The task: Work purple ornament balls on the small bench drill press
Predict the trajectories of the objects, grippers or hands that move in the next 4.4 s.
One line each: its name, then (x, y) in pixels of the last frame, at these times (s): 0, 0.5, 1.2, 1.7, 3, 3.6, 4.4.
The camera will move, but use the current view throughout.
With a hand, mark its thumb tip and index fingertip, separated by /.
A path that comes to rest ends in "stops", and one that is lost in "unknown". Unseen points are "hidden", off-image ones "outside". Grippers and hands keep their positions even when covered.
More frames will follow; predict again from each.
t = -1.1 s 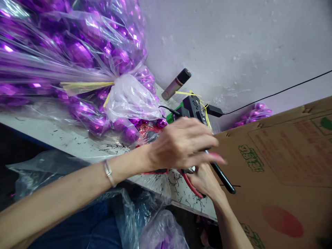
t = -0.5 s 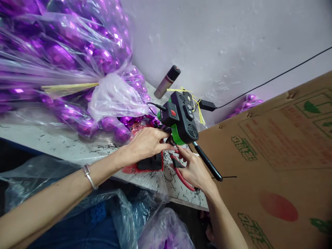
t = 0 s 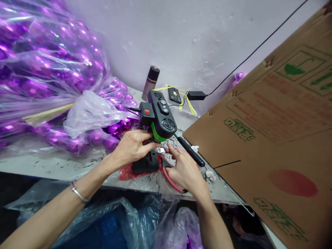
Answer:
red-handled scissors: (165, 172) (164, 170) (177, 150) (171, 160) (174, 154) (170, 159) (170, 158)
right hand: (167, 165)/(166, 145) (166, 162)/(165, 148) (174, 153)/(163, 149) (171, 156)/(161, 140) (170, 158)/(159, 145) (165, 153)/(159, 141) (166, 155)/(160, 146)

